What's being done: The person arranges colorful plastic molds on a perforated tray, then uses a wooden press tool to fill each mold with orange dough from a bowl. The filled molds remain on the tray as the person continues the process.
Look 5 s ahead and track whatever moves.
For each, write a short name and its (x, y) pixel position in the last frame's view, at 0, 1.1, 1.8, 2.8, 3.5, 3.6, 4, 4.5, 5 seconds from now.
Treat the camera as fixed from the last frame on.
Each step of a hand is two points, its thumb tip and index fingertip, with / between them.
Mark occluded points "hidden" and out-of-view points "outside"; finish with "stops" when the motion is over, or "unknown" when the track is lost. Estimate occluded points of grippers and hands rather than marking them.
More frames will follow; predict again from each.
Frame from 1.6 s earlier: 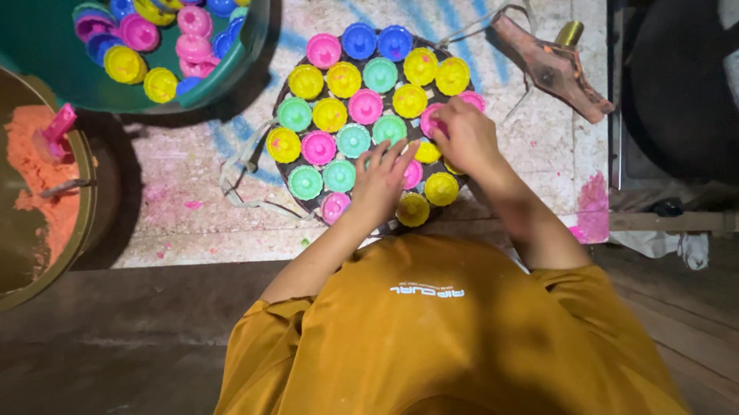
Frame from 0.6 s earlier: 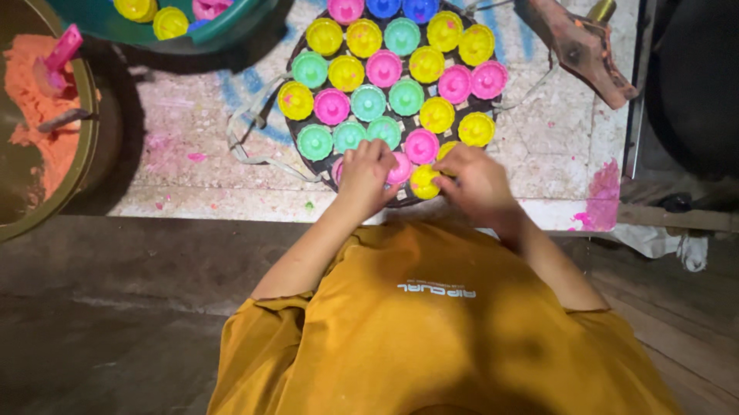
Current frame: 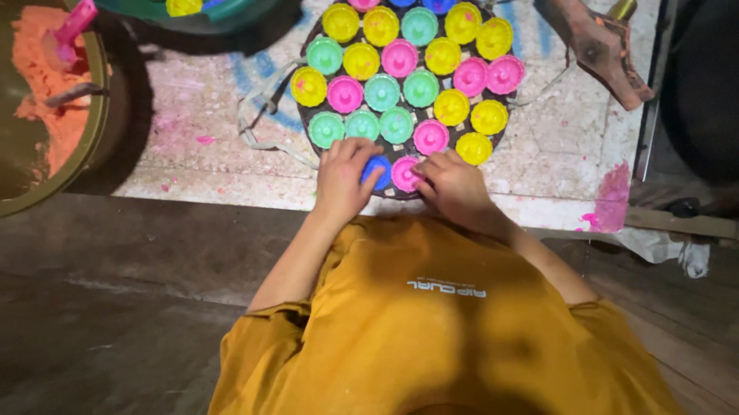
wooden dough press with brass tube: (595, 50) (595, 50) (595, 50) (595, 50) (657, 25) (541, 87) (306, 321) (175, 367) (107, 217)
blue plastic mold: hidden (475, 135) (371, 182) stops
blue plastic mold: (376, 173) hidden (400, 152) stops
pink plastic mold: (406, 174) (422, 180) stops
left hand: (382, 173)/(381, 153) (425, 176)/(420, 116) (355, 137)/(348, 104) (372, 133)/(332, 90) (425, 170)/(408, 125) (443, 164)/(428, 110) (314, 343)/(334, 323) (109, 395)/(133, 338) (112, 270)/(131, 276)
right hand: (417, 186)/(419, 175) (491, 109)/(480, 117) (378, 173)/(376, 159) (523, 69)/(562, 10) (628, 118)/(618, 106) (575, 169)/(563, 144) (320, 326)/(290, 262) (169, 376)/(226, 329) outside

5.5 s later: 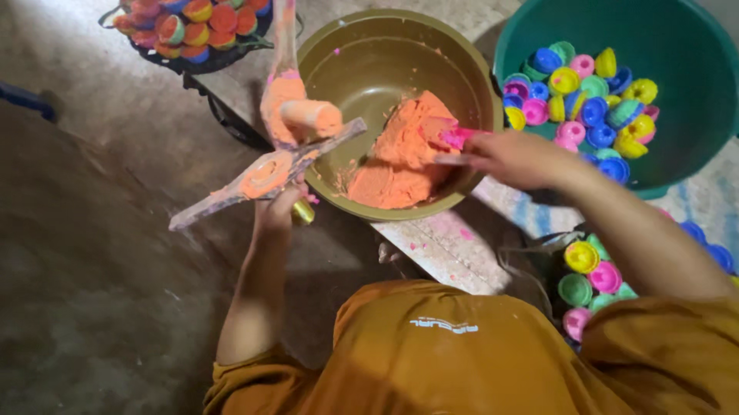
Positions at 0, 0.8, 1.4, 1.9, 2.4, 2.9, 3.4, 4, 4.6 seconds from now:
wooden dough press with brass tube: (277, 156) (368, 146) (346, 129) (336, 120) (326, 115) (360, 109) (382, 123) (396, 140) (355, 161)
thin wooden spatula stick: (462, 159) (492, 174) (443, 149) (439, 170) (436, 164) (432, 202) (442, 135) (501, 168) (548, 100)
left hand: (301, 188)/(302, 172) (391, 151)/(381, 119) (372, 150)/(363, 130) (366, 142)/(355, 119) (356, 133)/(352, 113) (393, 121)/(339, 66) (408, 136)/(382, 76) (416, 149)/(383, 90) (354, 206)/(363, 187)
right hand: (475, 165)/(473, 157) (556, 199)/(508, 165) (483, 189)/(464, 181) (470, 190)/(461, 213) (481, 196)/(463, 201) (453, 207)/(433, 181) (480, 172)/(463, 146) (489, 178)/(468, 157) (580, 120)/(549, 89)

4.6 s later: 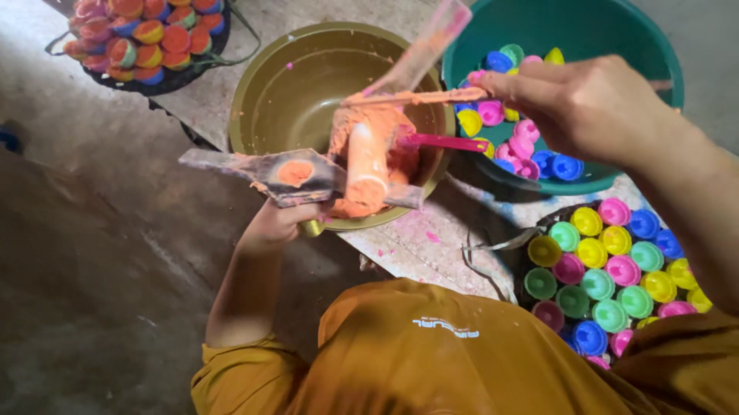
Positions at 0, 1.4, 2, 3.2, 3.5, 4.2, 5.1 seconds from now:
wooden dough press with brass tube: (318, 167) (343, 108) (359, 133) (344, 137) (344, 145) (314, 149) (308, 141)
thin wooden spatula stick: (485, 93) (434, 115) (469, 107) (458, 119) (461, 104) (464, 170) (408, 195)
left hand: (318, 211)/(325, 192) (363, 159)/(365, 131) (367, 143)/(327, 81) (369, 145)/(324, 92) (364, 154)/(323, 97) (282, 145)/(304, 126) (331, 158)/(312, 132)
right hand: (510, 109)/(474, 81) (462, 132)/(446, 115) (494, 132)/(472, 115) (489, 144)/(460, 118) (495, 126)/(472, 98) (484, 188)/(438, 155) (422, 204)/(412, 222)

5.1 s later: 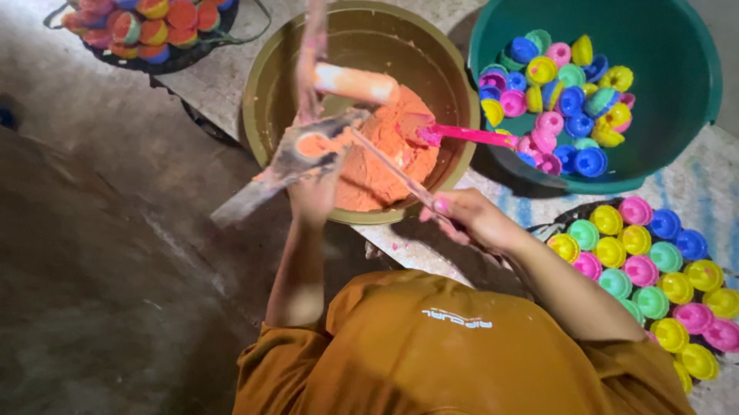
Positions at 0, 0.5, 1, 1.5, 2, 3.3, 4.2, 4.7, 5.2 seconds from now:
wooden dough press with brass tube: (314, 134) (302, 122) (319, 111) (339, 135) (186, 118) (609, 283) (571, 306) (566, 302) (569, 295)
thin wooden spatula stick: (418, 190) (410, 173) (413, 187) (446, 173) (436, 162) (463, 146) stops
left hand: (339, 151)/(319, 124) (332, 142)/(320, 122) (337, 126)/(310, 94) (339, 134)/(304, 94) (223, 129)/(210, 114) (598, 304)/(600, 287) (528, 210)/(549, 229) (526, 204)/(545, 226) (537, 202)/(553, 222)
right hand: (433, 200)/(422, 219) (431, 187)/(429, 185) (433, 194)/(413, 170) (459, 177)/(436, 166) (430, 168)/(413, 133) (679, 355)/(624, 315) (600, 351)/(567, 376) (589, 341)/(558, 366) (597, 336)/(566, 360)

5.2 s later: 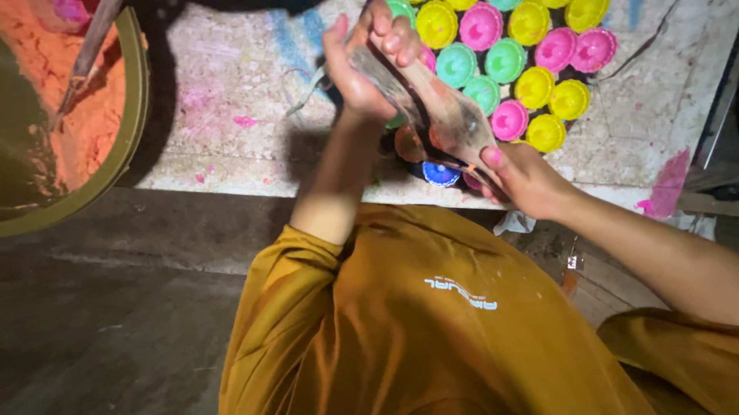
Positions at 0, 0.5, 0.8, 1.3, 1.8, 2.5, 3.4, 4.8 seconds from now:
wooden dough press with brass tube: (445, 118) (459, 106) (464, 109) (498, 89) (472, 82) (472, 85) (486, 74) (599, 123)
left hand: (341, 15)/(376, 33) (358, 9)/(390, 25) (373, 34)/(430, 59) (356, 81)/(395, 53) outside/(406, 9) outside/(407, 17) (406, 21)/(445, 51) (450, 90)/(446, 93)
right hand: (492, 146)/(480, 178) (499, 138)/(494, 168) (514, 148)/(497, 162) (558, 135)/(512, 155) (520, 96)/(513, 140) (519, 95)/(517, 129) (537, 98)/(524, 126) (602, 178)/(550, 166)

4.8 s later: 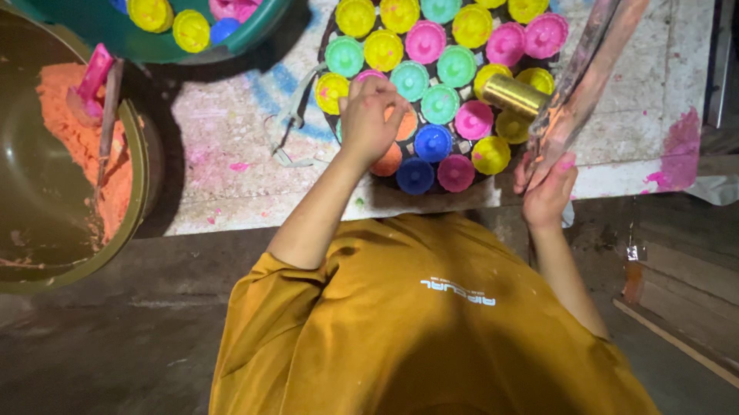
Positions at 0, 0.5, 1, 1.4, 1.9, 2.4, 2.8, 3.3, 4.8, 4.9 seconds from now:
wooden dough press with brass tube: (560, 106) (552, 96) (449, 56) (257, 125) (109, 373) outside (32, 414) outside outside outside
thin wooden spatula stick: (107, 129) (107, 129) (107, 129) (107, 129) (107, 129) (107, 129) (107, 129) (114, 153) (6, 157) outside
left hand: (406, 108)/(404, 111) (368, 106)/(369, 95) (165, 273)/(113, 269) (125, 311)/(100, 304) (75, 346)/(51, 322) (149, 403)/(148, 364) (56, 359)/(24, 333) outside outside outside
right hand: (576, 159)/(527, 158) (560, 153)/(513, 155) (480, 109)/(441, 113) (300, 180)/(282, 159) (146, 374)/(113, 326) outside/(140, 370) (46, 355)/(31, 301) (29, 205)/outside outside outside

